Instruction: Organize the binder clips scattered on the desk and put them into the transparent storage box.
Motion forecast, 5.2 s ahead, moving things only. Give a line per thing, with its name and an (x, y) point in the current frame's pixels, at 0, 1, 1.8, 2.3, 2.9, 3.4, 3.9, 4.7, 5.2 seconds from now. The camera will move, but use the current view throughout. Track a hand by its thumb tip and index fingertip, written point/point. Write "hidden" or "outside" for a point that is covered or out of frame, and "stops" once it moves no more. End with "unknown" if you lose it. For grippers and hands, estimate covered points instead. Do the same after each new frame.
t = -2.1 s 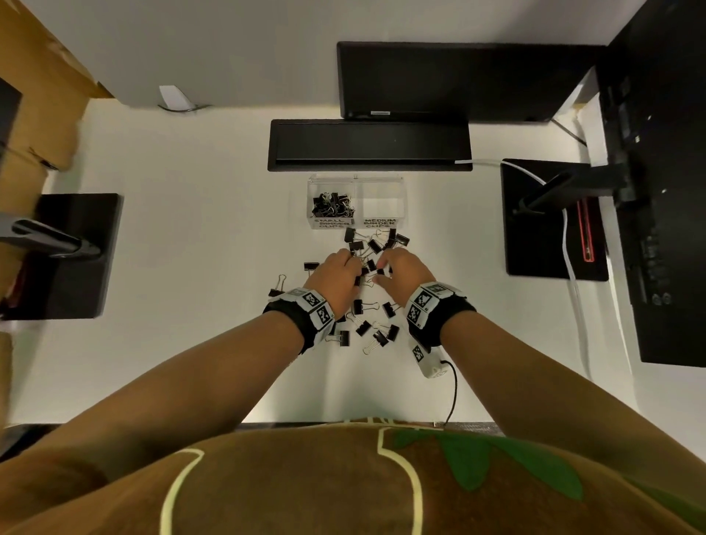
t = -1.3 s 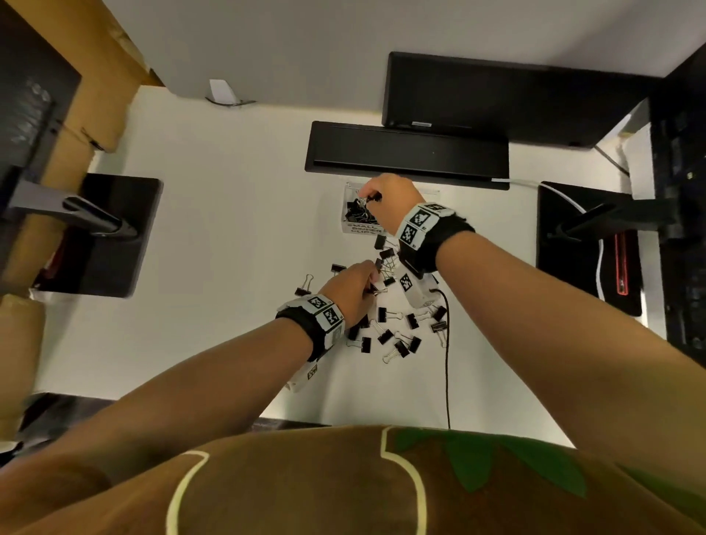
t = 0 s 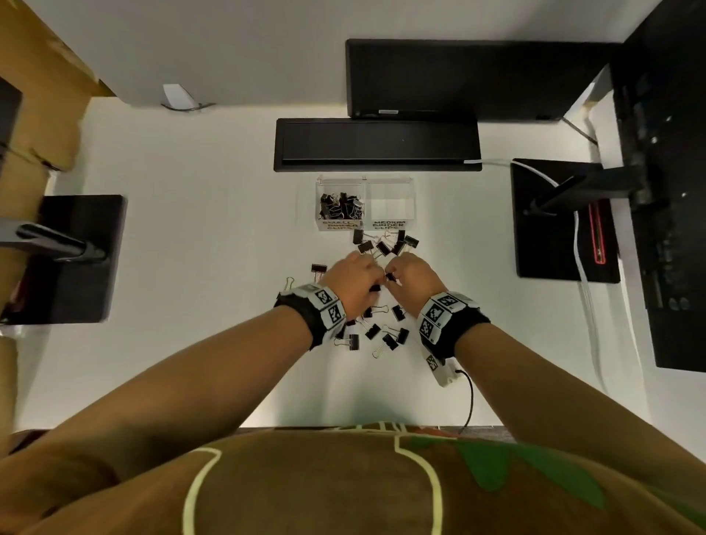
small black binder clip: (390, 277) (349, 202) hidden hidden hidden hidden hidden hidden hidden
small black binder clip: hidden hidden (397, 236) (397, 238) (408, 249) (359, 192) hidden hidden hidden
black binder clip: hidden hidden hidden hidden hidden hidden hidden (426, 318) (406, 322)
left hand: (376, 290)/(382, 279) (360, 261)/(362, 257) (365, 271)/(377, 256) (358, 289)/(377, 273) (346, 285)/(355, 269) (344, 282)/(347, 271) (329, 315)/(333, 304) (339, 350)/(339, 340) (312, 317)/(315, 311)
right hand: (388, 280)/(388, 273) (362, 202)/(338, 195) (419, 276)/(401, 247) (412, 262)/(396, 237) (407, 252)/(408, 245) (362, 192)/(353, 185) (381, 293)/(370, 297) (432, 332)/(438, 318) (400, 327)/(403, 313)

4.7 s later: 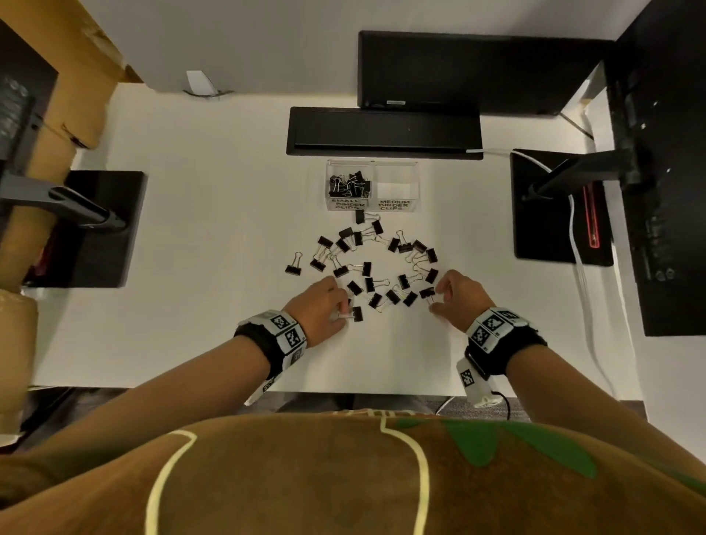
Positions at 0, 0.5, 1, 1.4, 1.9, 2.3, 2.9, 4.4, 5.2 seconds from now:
black binder clip: (427, 292) (408, 295) (393, 291) (390, 297) (409, 197) (389, 189) hidden hidden hidden
black binder clip: hidden (315, 287) (296, 272) (303, 268) (321, 265) (327, 250) (392, 183) hidden hidden
left hand: (343, 319)/(344, 311) (319, 288)/(322, 283) (302, 276)/(296, 260) (309, 269)/(304, 254) (325, 266)/(316, 256) (334, 251)/(329, 241) (391, 181)/(394, 165) (374, 254)/(383, 244) (391, 186)/(399, 166)
right hand: (432, 305)/(438, 292) (402, 299)/(405, 287) (393, 295)/(388, 282) (385, 299)/(384, 294) (400, 199)/(401, 195) (412, 181)/(407, 178) (423, 258)/(422, 236) (412, 184)/(414, 173) (430, 277)/(430, 263)

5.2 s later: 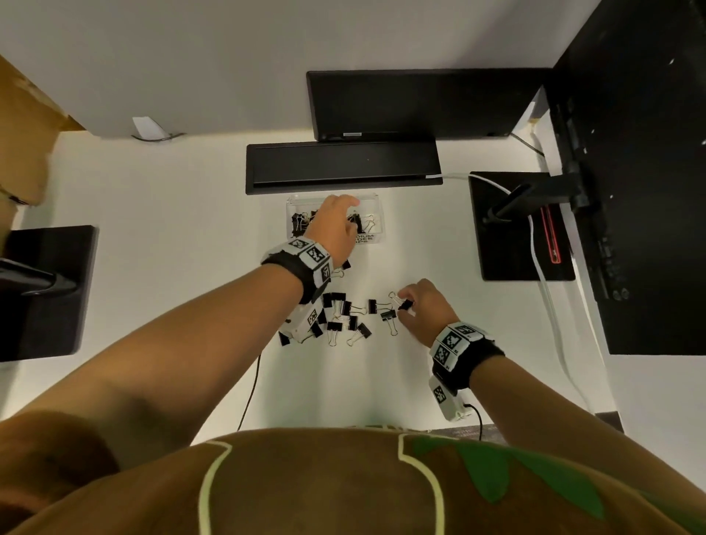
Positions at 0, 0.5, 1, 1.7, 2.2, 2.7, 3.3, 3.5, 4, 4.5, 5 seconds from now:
black binder clip: (406, 304) (389, 314) (387, 265) hidden hidden hidden hidden hidden hidden hidden hidden
black binder clip: (345, 265) (345, 265) (345, 265) (342, 260) (358, 265) (353, 223) hidden hidden hidden hidden hidden
black binder clip: hidden hidden hidden hidden hidden hidden (357, 281) (368, 276) (374, 200) hidden hidden
black binder clip: hidden hidden hidden hidden hidden hidden (318, 258) (335, 222) (336, 219) hidden hidden
left hand: (352, 224)/(358, 203) (373, 313)/(368, 295) (342, 298)/(340, 283) (333, 304)/(331, 288) (328, 302)/(336, 292) (328, 303)/(330, 292) (321, 259)/(324, 254) (340, 224)/(342, 218) (327, 222)/(338, 211) (301, 286)/(312, 259) (304, 294)/(321, 266)
right hand: (401, 309)/(400, 294) (382, 318)/(386, 307) (377, 268)/(378, 261) (346, 260)/(333, 254) (349, 268)/(350, 263) (349, 219)/(344, 217) (353, 287)/(355, 279) (364, 278)/(365, 271) (369, 207)/(369, 193) (333, 263)/(317, 255) (363, 277)/(349, 268)

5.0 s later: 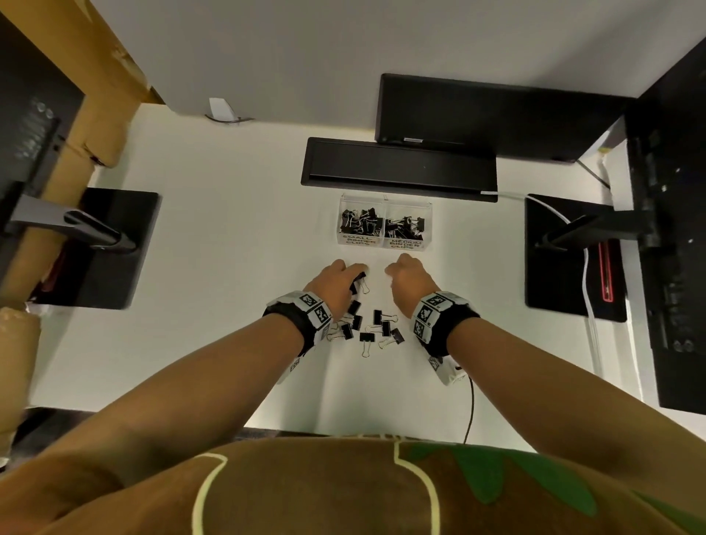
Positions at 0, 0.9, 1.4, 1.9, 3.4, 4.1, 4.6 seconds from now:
black binder clip: (359, 277) (361, 278) (393, 211) hidden hidden hidden hidden
black binder clip: (377, 317) (377, 317) (382, 317) (399, 296) (418, 219) hidden hidden
black binder clip: hidden (366, 289) (366, 289) (366, 289) (366, 287) (409, 213) (400, 218)
black binder clip: (397, 335) (397, 335) (399, 329) (400, 323) (398, 317) (406, 311) (436, 250)
left hand: (344, 290)/(364, 265) (357, 280)/(359, 276) (393, 210)/(394, 205) (387, 243)/(395, 241) (364, 292)/(371, 289) (402, 211)/(402, 210) (394, 242)/(400, 222)
right hand: (404, 283)/(390, 272) (393, 272)/(382, 270) (386, 331)/(375, 308) (388, 314)/(395, 292) (416, 219)/(407, 216) (407, 313)/(397, 301) (436, 251)/(422, 247)

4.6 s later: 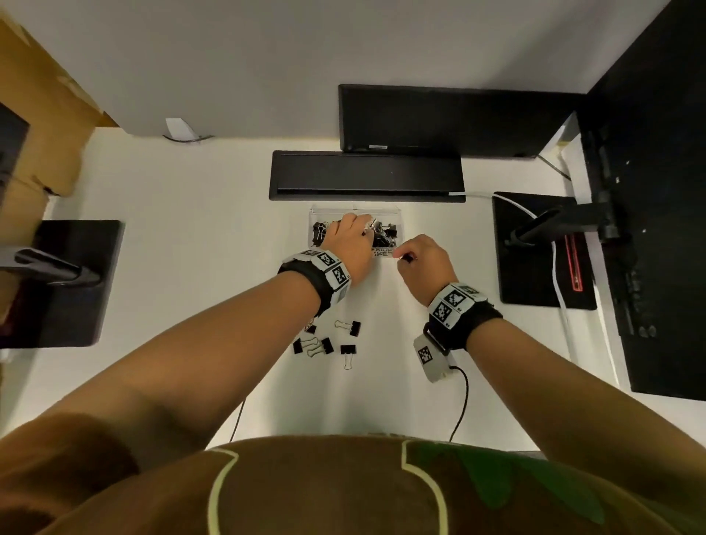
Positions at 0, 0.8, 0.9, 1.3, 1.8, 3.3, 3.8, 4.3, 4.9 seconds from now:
black binder clip: (355, 328) (355, 328) (340, 333) (343, 336) hidden hidden hidden hidden hidden
black binder clip: (349, 350) (349, 350) (349, 350) (349, 350) (348, 340) (364, 325) (398, 245) (383, 230) hidden
black binder clip: (310, 329) (310, 329) (310, 329) (312, 331) (315, 327) (379, 214) (366, 232) hidden hidden
left hand: (366, 251)/(371, 231) (289, 334)/(295, 313) (290, 332)/(295, 316) (307, 347)/(309, 327) (309, 334)/(318, 318) (376, 215)/(380, 209) (353, 237)/(368, 225) (297, 289)/(296, 274) (299, 299)/(301, 295)
right hand: (407, 257)/(394, 254) (355, 294)/(344, 283) (349, 322)/(344, 310) (355, 328)/(341, 317) (350, 336)/(346, 333) (374, 326)/(361, 320) (399, 249)/(395, 240) (386, 229)/(383, 223) (326, 346)/(323, 335)

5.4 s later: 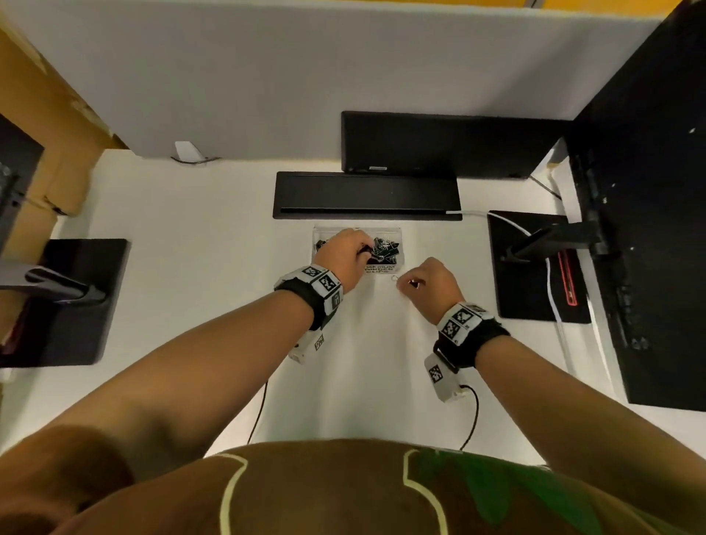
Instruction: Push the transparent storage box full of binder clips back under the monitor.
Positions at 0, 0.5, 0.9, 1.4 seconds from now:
black binder clip: (415, 283) (391, 238) (383, 243) hidden
left hand: (367, 250)/(373, 241) (377, 251)/(371, 246) (326, 230)/(325, 221) (310, 218)/(312, 212)
right hand: (400, 281)/(400, 285) (390, 241)/(386, 235) (378, 246)/(378, 235) (399, 220)/(397, 242)

